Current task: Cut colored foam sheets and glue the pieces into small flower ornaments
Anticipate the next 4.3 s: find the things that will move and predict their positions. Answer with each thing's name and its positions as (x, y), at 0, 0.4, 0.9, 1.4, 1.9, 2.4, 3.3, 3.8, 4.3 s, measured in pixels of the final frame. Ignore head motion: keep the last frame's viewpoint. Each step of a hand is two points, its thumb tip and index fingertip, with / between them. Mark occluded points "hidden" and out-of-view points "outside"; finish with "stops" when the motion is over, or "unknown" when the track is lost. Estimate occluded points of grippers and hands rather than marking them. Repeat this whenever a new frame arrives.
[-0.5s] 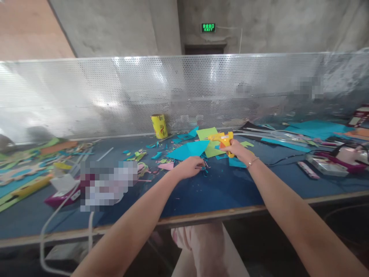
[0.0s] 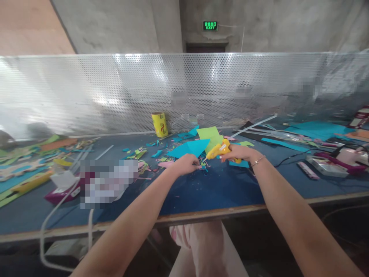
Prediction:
yellow hot glue gun: (220, 149) (219, 152) (217, 154) (217, 154) (217, 154) (217, 153) (217, 154) (235, 134) (250, 146)
small multicolored foam flower ornament: (203, 164) (204, 166) (204, 166) (203, 166) (203, 165) (203, 166) (203, 166) (204, 164) (201, 155)
left hand: (202, 168)/(199, 168) (202, 169)/(200, 169) (202, 169)/(200, 169) (201, 169)/(200, 169) (201, 169)/(200, 169) (201, 168)/(200, 169) (201, 170)/(200, 170) (202, 169)/(199, 168) (202, 156)/(200, 159)

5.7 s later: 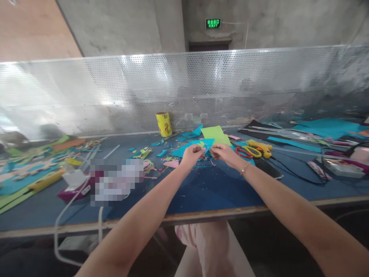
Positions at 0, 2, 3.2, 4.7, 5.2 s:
small multicolored foam flower ornament: (205, 150) (205, 149) (205, 149) (194, 144) (195, 144)
left hand: (207, 150)/(203, 151) (207, 148)/(203, 151) (208, 149)/(203, 156) (200, 146)/(198, 149) (201, 146)/(198, 150)

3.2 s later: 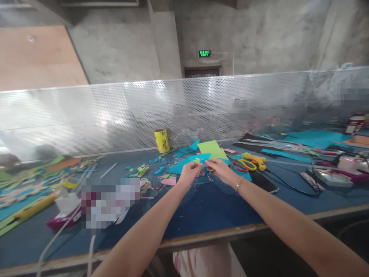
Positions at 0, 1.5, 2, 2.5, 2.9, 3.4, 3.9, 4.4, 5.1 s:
small multicolored foam flower ornament: (202, 165) (191, 160) (192, 160) (191, 160) (190, 161) (200, 160) stops
left hand: (204, 165)/(200, 172) (197, 162)/(195, 165) (198, 162)/(196, 166) (197, 161)/(194, 165) (195, 160)/(192, 167) (194, 161)/(195, 159) (195, 165)/(201, 161) (199, 164)/(198, 155) (199, 164)/(197, 157)

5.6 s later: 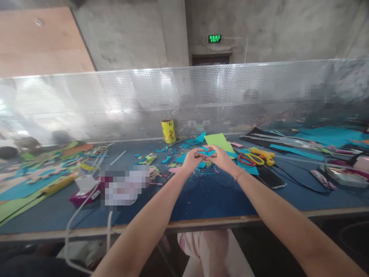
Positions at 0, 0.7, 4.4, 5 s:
small multicolored foam flower ornament: (206, 155) (206, 158) (207, 171) (207, 171)
left hand: (205, 158)/(205, 152) (206, 160)/(206, 153) (237, 252)/(246, 247) (203, 166)/(195, 160)
right hand: (207, 159)/(205, 148) (207, 154)/(206, 153) (217, 151)/(214, 151) (232, 160)/(231, 154)

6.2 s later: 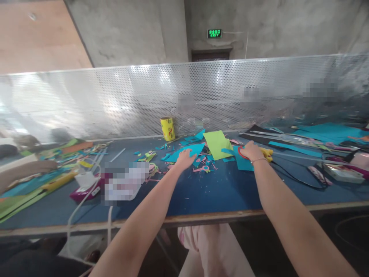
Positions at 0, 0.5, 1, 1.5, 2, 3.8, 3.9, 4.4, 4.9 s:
red and yellow scissors: (243, 152) (226, 154) (225, 154) (224, 145) (234, 141) (229, 155) stops
large notched blue foam sheet: (189, 152) (189, 151) (189, 151) (190, 148) (216, 148) (196, 164) stops
left hand: (196, 155)/(192, 151) (196, 155)/(193, 152) (197, 156)/(195, 153) (197, 155)/(197, 152) (202, 150)/(201, 151) (198, 150)/(197, 150) stops
right hand: (241, 148)/(248, 145) (225, 154)/(225, 149) (223, 156)/(224, 151) (224, 147)/(223, 139) (225, 136)/(230, 132) (225, 150)/(227, 153) (222, 156)/(224, 160) stops

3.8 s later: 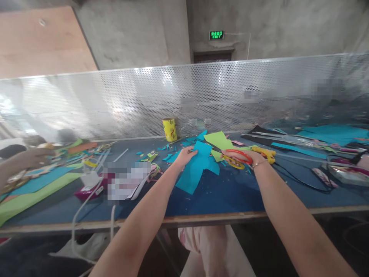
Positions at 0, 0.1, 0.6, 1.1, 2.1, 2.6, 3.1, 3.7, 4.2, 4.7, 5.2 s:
right hand: (226, 151)/(229, 154) (223, 157)/(226, 161) (223, 158)/(225, 157) (223, 159)/(226, 158) (223, 156)/(227, 162) (223, 154)/(227, 161) unknown

